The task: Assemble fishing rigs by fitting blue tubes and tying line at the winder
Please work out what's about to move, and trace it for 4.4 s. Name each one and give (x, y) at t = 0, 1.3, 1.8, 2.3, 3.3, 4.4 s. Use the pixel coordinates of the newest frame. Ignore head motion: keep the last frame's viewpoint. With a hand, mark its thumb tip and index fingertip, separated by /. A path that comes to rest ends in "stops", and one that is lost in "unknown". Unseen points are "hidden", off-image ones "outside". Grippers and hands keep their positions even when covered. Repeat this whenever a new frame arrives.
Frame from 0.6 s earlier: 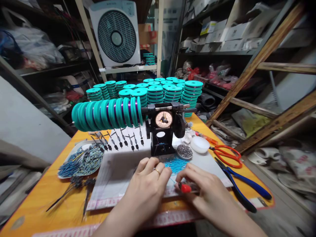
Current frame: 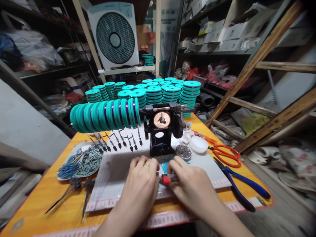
lighter with red button: (167, 180) (226, 193) (232, 177) (205, 172) (223, 167) (226, 196)
small bunch of blue tubes on line: hidden hidden (199, 163) (194, 161) (199, 171) (203, 175)
left hand: (153, 171)/(158, 175) (185, 162)/(181, 167) (200, 166)/(201, 169) (202, 160)/(200, 170) (212, 176)/(211, 182) (206, 168)/(209, 170)
right hand: (177, 177)/(173, 174) (210, 175)/(211, 177) (207, 167)/(203, 160) (203, 171)/(196, 166) (201, 166)/(191, 166) (203, 185)/(200, 178)

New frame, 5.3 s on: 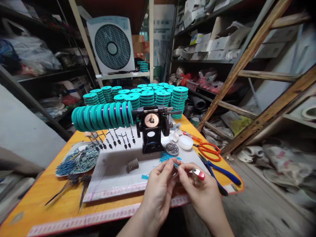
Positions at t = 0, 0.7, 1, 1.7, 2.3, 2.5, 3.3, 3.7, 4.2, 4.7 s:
lighter with red button: (197, 176) (194, 176) (200, 174) (200, 169) (188, 186) (190, 184) (199, 164) (195, 161) (199, 163) (196, 166)
small bunch of blue tubes on line: (176, 166) (177, 169) (176, 170) (174, 171) (172, 172) (174, 171) (178, 169) (177, 165) (179, 162) (175, 155)
left hand: (175, 162)/(178, 162) (178, 164)/(181, 164) (179, 164)/(183, 165) (187, 175)/(188, 185) (176, 162)/(178, 166) (176, 163)/(180, 168) (187, 171)/(187, 181) (187, 169)/(182, 176) (186, 166)/(181, 172) (180, 153)/(181, 156)
right hand: (179, 170)/(178, 173) (179, 173)/(177, 172) (180, 171)/(179, 174) (178, 169)/(176, 175) (184, 180)/(180, 176) (182, 178)/(180, 178) (180, 164)/(174, 166) (177, 164)/(176, 163) (182, 161)/(175, 158) (177, 164)/(177, 160)

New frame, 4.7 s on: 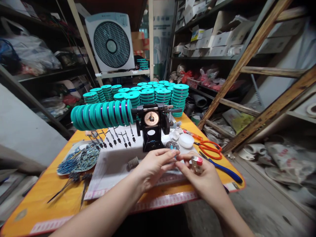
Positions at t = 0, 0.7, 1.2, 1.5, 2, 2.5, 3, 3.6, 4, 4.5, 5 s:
lighter with red button: (197, 164) (188, 162) (202, 162) (200, 162) (199, 161) (198, 163) (203, 161) (205, 168) (208, 167) (209, 170) (212, 178)
small bunch of blue tubes on line: (175, 153) (174, 156) (177, 160) (178, 161) (177, 162) (177, 152) (180, 161) (182, 168) (183, 174) (183, 169) (182, 173)
left hand: (180, 151)/(181, 154) (176, 150)/(174, 156) (186, 163)/(184, 171) (188, 166)/(185, 172) (189, 168)/(183, 174) (184, 153)/(179, 157) (185, 165)/(181, 172) (191, 184)/(186, 188) (189, 173)/(189, 176) (189, 171)/(188, 179) (191, 177)/(191, 186)
right hand: (177, 162)/(178, 159) (185, 164)/(178, 158) (180, 161)/(178, 162) (180, 159)/(179, 161) (179, 162)/(176, 159) (177, 163)/(176, 164) (183, 161)/(180, 159) (182, 173)/(177, 174) (185, 167)/(181, 173) (186, 165)/(178, 167) (183, 171)/(181, 176)

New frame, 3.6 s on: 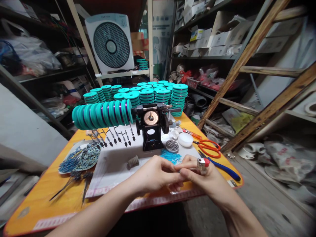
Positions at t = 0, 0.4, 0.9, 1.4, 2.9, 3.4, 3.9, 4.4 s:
lighter with red button: (203, 166) (206, 165) (207, 168) (209, 174) (203, 169) (205, 167) (210, 176) (173, 192)
small bunch of blue tubes on line: (180, 166) (182, 171) (182, 166) (180, 171) (180, 171) (181, 167) (176, 165) (172, 164)
left hand: (189, 181)/(184, 185) (187, 170)/(188, 174) (187, 168)/(187, 177) (189, 174)/(189, 183) (187, 166)/(188, 177) (189, 169)/(188, 178) (181, 160)/(182, 166) (179, 158)/(175, 165)
right hand: (181, 171)/(176, 172) (184, 165)/(180, 171) (184, 163)/(177, 165) (181, 169)/(179, 173) (180, 168)/(175, 166) (183, 164)/(177, 166) (183, 167)/(180, 164) (175, 171)/(167, 169)

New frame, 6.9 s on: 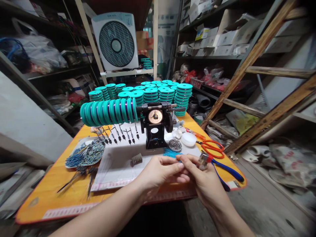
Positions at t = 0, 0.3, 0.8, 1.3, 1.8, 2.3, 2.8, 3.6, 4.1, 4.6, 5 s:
lighter with red button: (204, 161) (208, 167) (208, 172) (207, 173) (206, 173) (200, 178) (202, 174) (198, 178) (199, 179) (198, 180) (203, 177)
small bunch of blue tubes on line: (181, 161) (182, 165) (181, 171) (181, 172) (181, 173) (182, 177) (185, 178) (184, 183) (185, 183) (185, 184) (185, 179)
left hand: (189, 165)/(188, 169) (188, 168)/(187, 174) (189, 173)/(188, 180) (190, 175)/(187, 183) (189, 178)/(186, 184) (186, 182)/(187, 187) (188, 186)/(187, 188) (190, 190)/(189, 195) (188, 194)/(189, 196) (186, 192)/(188, 198) (191, 187)/(186, 191)
right hand: (180, 159)/(176, 158) (188, 160)/(178, 158) (181, 168)/(178, 169) (183, 170)/(182, 177) (182, 171)/(181, 173) (185, 177)/(182, 178) (185, 183)/(184, 179) (187, 184)/(185, 184) (188, 185)/(186, 187) (188, 185)/(187, 186) (188, 175)/(187, 177)

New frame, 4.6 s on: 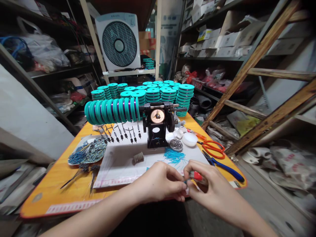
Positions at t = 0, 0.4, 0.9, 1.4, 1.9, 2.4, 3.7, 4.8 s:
lighter with red button: (199, 178) (205, 175) (212, 177) (212, 176) (214, 177) (216, 176) (215, 178) (214, 179)
small bunch of blue tubes on line: (186, 182) (186, 178) (182, 169) (183, 171) (184, 172) stops
left hand: (187, 190)/(189, 196) (192, 185)/(188, 189) (190, 174)/(187, 180) (193, 177)/(189, 183) (195, 180)/(190, 184) (195, 179)/(187, 183) (195, 178)/(190, 183) (197, 180)/(191, 185)
right hand: (189, 183)/(188, 184) (190, 174)/(188, 175) (187, 172)/(186, 175) (186, 174)/(184, 171) (187, 173)/(185, 176) (189, 171)/(187, 175) (189, 173)/(183, 172) (187, 174)/(183, 174)

